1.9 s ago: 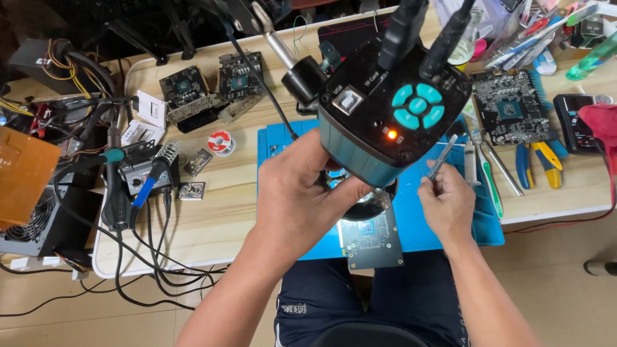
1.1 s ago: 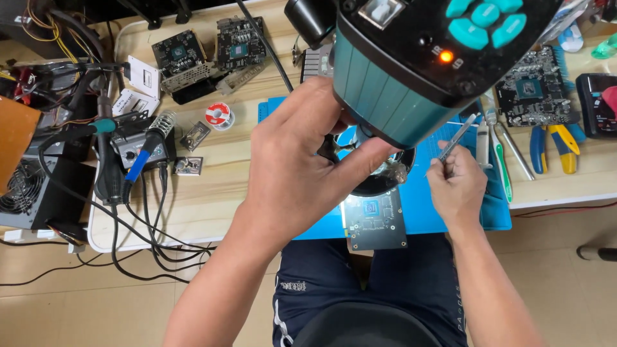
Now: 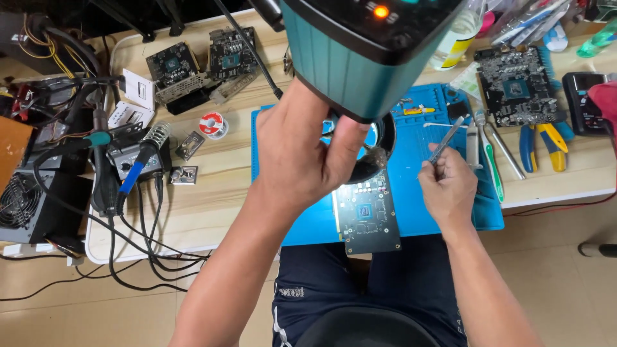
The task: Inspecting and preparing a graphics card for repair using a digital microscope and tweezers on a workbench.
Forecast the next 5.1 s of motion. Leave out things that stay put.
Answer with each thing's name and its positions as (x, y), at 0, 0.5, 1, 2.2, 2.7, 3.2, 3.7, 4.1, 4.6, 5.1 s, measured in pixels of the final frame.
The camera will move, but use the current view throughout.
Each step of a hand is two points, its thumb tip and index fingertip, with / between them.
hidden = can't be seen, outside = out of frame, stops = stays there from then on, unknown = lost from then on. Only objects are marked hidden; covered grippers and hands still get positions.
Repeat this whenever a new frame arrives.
teal digital microscope: (357, 48) (357, 49) (348, 52) (361, 56) (366, 57) (369, 53) (369, 49) (374, 47) (382, 57) (382, 57)
metal tweezers: (446, 140) (447, 139) (446, 139) (442, 137) (422, 145) (422, 143) (422, 140) (421, 138) (419, 147) (419, 147)
left hand: (353, 110)/(341, 111) (355, 111)/(349, 114) (379, 124)/(338, 89) (379, 127)/(355, 100) (371, 120)/(355, 110) (379, 122)/(360, 104) (381, 122)/(361, 95) (365, 135)/(327, 75) (365, 274)/(332, 211) (374, 278)/(336, 205)
right hand: (427, 163)/(427, 151) (428, 161)/(430, 146) (427, 162)/(430, 144) (424, 163)/(433, 142) (416, 165)/(422, 143) (416, 164)/(419, 147) (416, 164)/(419, 146) (422, 162)/(424, 147) (397, 227)/(405, 197) (380, 256)/(387, 219)

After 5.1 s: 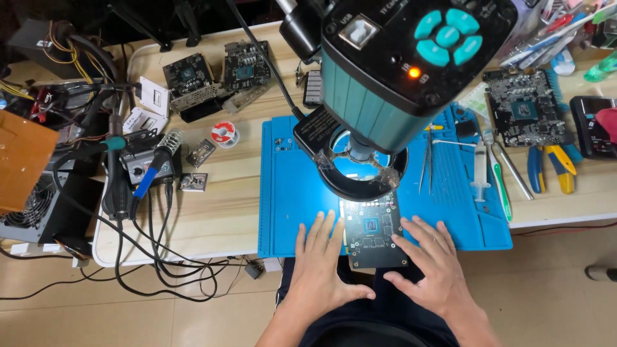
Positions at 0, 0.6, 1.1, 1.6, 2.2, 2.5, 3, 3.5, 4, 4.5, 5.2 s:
left hand: (378, 297)/(342, 221) (379, 279)/(343, 218) (379, 269)/(342, 214) (377, 264)/(341, 214) (367, 255)/(343, 217) (366, 254)/(343, 218) (366, 254)/(343, 218) (367, 256)/(348, 220) (367, 255)/(348, 229) (357, 240)/(337, 226) (358, 234)/(337, 224)

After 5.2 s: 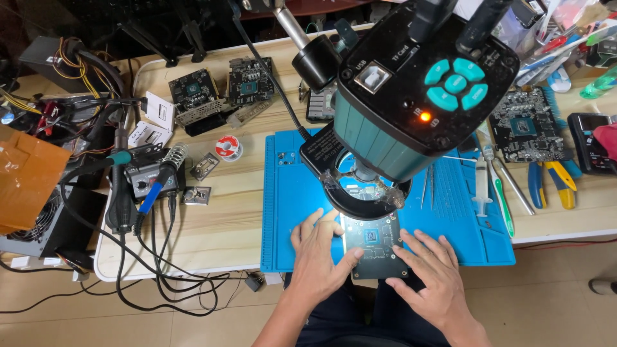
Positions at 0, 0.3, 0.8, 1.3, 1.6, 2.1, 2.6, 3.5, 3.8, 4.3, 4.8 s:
metal tweezers: (428, 183) (428, 183) (428, 183) (428, 183) (428, 183) hidden hidden (433, 175) (432, 176) (443, 167) (434, 184)
left hand: (360, 249)/(340, 239) (360, 249)/(340, 241) (360, 250)/(340, 242) (361, 251)/(344, 231) (358, 252)/(342, 230) (351, 251)/(338, 231) (339, 245)/(333, 227) (297, 236)/(310, 227) (306, 233)/(318, 223) (313, 229)/(318, 223) (280, 262)/(283, 251)
right hand: (388, 278)/(395, 248) (388, 279)/(395, 247) (426, 295)/(426, 276) (449, 310)/(442, 306) (421, 237)/(431, 210) (419, 196)/(427, 176) (427, 195)/(431, 176) (429, 195)/(432, 179) (433, 193)/(440, 175) (440, 194)/(434, 185) (433, 197)/(443, 160)

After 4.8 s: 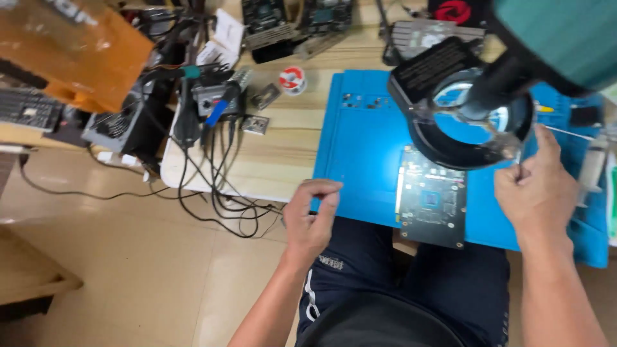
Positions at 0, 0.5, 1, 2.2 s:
black hot air gun: (188, 118) (188, 118) (173, 92) (449, 265)
left hand: (332, 197)/(336, 187) (173, 125)/(163, 124) (175, 106)/(174, 115) outside/(398, 305)
right hand: (515, 169)/(544, 127) (511, 161)/(524, 143) (517, 162)/(532, 147) (416, 259)/(435, 263)

